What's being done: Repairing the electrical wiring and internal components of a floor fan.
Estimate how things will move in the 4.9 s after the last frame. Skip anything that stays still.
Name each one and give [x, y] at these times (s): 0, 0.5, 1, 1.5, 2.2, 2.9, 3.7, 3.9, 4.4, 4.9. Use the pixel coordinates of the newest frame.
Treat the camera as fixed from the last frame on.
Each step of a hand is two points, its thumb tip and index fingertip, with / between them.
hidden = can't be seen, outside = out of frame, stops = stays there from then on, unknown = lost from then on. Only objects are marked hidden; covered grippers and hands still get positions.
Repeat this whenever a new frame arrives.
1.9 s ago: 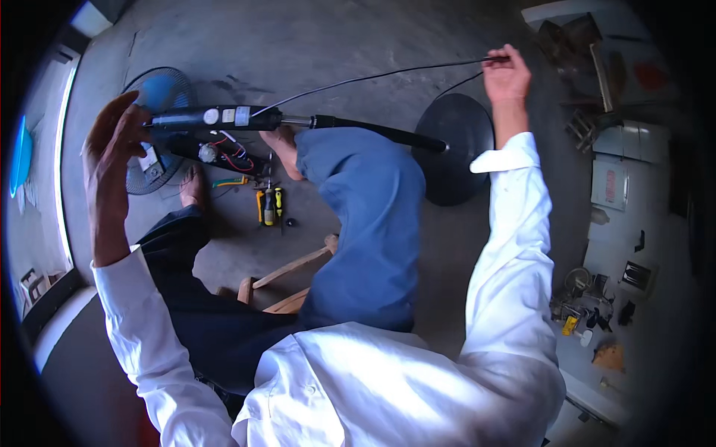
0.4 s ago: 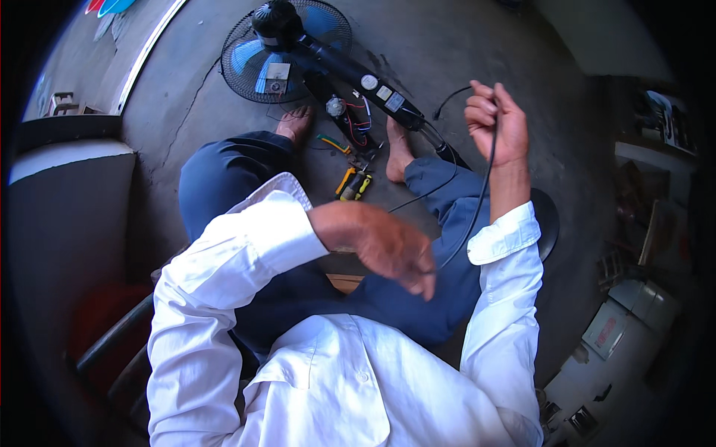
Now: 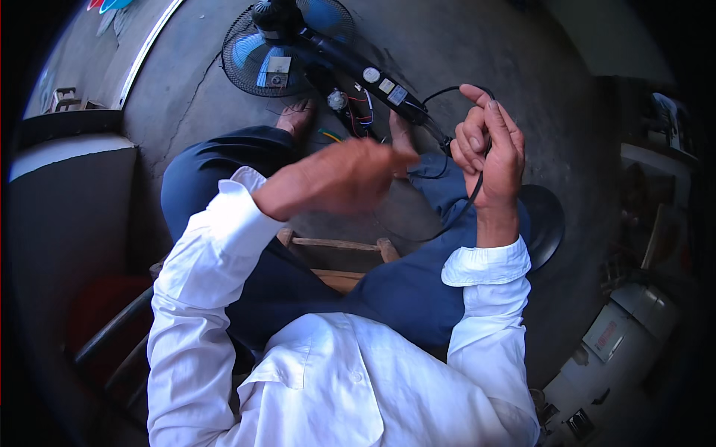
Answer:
black power cord with plug: [479, 184] [454, 148] [475, 95] [296, 105] [428, 166] [342, 214] [306, 208] [313, 171] [306, 124] [312, 111]
red multimeter probe with lead: hidden hidden hidden hidden hidden [292, 103] [276, 112] [297, 108] [290, 120] [294, 146]
black multimeter probe with lead: hidden hidden hidden hidden [293, 97] [293, 97] [267, 107] [284, 100] [286, 108] [285, 110]
left hand: [387, 184]/[406, 169] [378, 47]/[387, 55] [349, 24]/[367, 36] [296, 26]/[323, 27] [388, 192]/[399, 187] [304, 122]/[308, 112] [285, 117]/[281, 119] [294, 116]/[288, 116] [290, 119]/[290, 118] [285, 111]/[280, 113]
right hand: [495, 101]/[465, 89] [476, 83]/[461, 83] [459, 105]/[461, 69] [341, 235]/[323, 206] [412, 176]/[402, 138] [338, 227]/[337, 224] [299, 219]/[305, 221] [302, 172]/[303, 184] [298, 121]/[298, 118] [302, 113]/[303, 124]

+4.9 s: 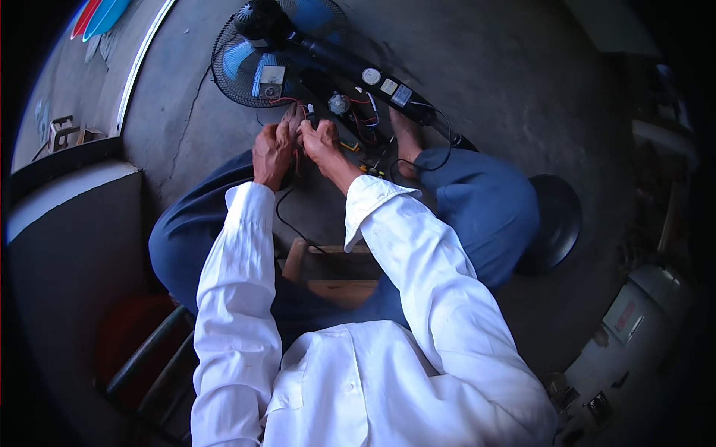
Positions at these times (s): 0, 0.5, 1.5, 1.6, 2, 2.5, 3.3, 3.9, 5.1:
black power cord with plug: [311, 120] [307, 120] [332, 195] [336, 202] [327, 179] [335, 146] [328, 148] [332, 148] [327, 152]
red multimeter probe with lead: [296, 159] [305, 168] [286, 139] [301, 149] [297, 155] [301, 178] [298, 156] [300, 155] [309, 159]
black multimeter probe with lead: [280, 129] [297, 161] [266, 153] [266, 149] [273, 158] [275, 159] [292, 151] [296, 154] [303, 163]
left hand: [282, 124]/[278, 125] [302, 148]/[307, 153] [273, 134]/[278, 136] [272, 134]/[276, 136] [282, 142]/[285, 146] [284, 152]/[288, 155] [305, 136]/[302, 127] [298, 140]/[303, 134] [314, 144]/[314, 145]
right hand: [300, 124]/[303, 134] [299, 125]/[302, 128] [339, 155]/[334, 162] [343, 159]/[335, 167] [334, 135]/[320, 136] [321, 138]/[311, 150] [310, 146]/[308, 155] [319, 149]/[324, 152] [314, 156]/[323, 155]

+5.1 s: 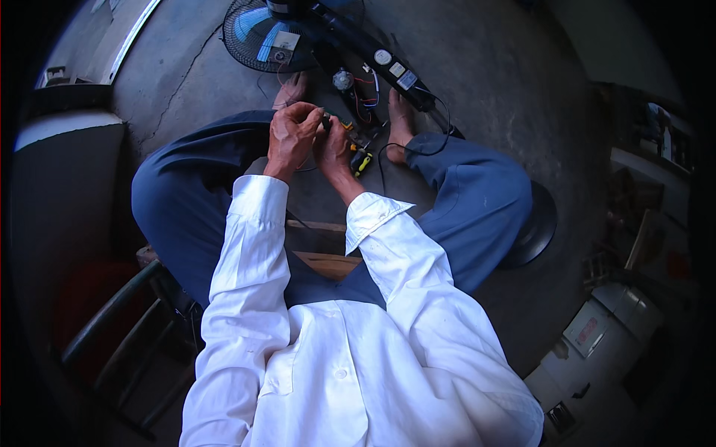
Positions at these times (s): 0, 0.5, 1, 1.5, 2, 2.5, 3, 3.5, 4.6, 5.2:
black power cord with plug: [326, 123] [321, 128] [319, 131] [328, 139] [267, 167] [264, 166] [262, 169] stops
red multimeter probe with lead: [311, 123] [315, 128] [337, 130] [358, 131] stops
black multimeter probe with lead: [318, 115] [314, 117] [310, 109] [323, 120] [299, 124] stops
left hand: [319, 109]/[318, 112] [318, 112]/[317, 115] [313, 107]/[309, 107] [323, 122]/[321, 119] [336, 132]/[335, 129] [336, 130]/[335, 128] [337, 131]/[336, 129] stops
right hand: [313, 125]/[321, 126] [311, 133]/[313, 130] [341, 126]/[339, 126] [363, 112]/[363, 114] [369, 110]/[368, 114] [368, 108]/[367, 111] [367, 105]/[365, 115] [366, 104]/[362, 110] [363, 105]/[363, 108] [357, 108]/[361, 105]

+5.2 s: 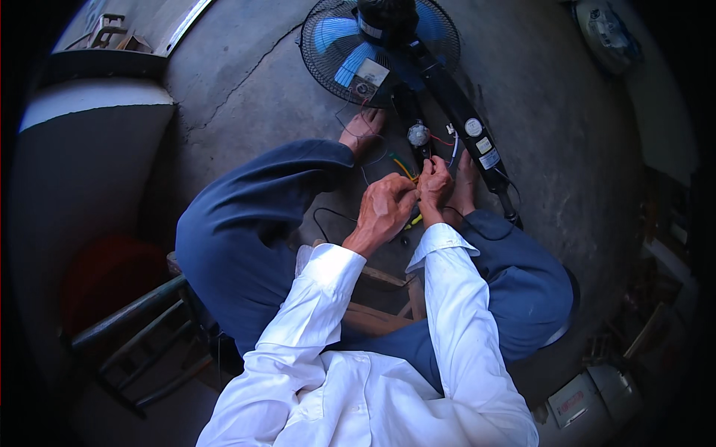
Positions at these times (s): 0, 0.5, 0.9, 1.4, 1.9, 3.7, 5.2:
red multimeter probe with lead: [422, 179] [419, 184] [417, 194] [425, 186] [423, 181] stops
right hand: [428, 160]/[432, 157] [437, 174]/[434, 175] [433, 182]/[432, 185] [436, 172]/[433, 173] [436, 171]/[437, 167] stops

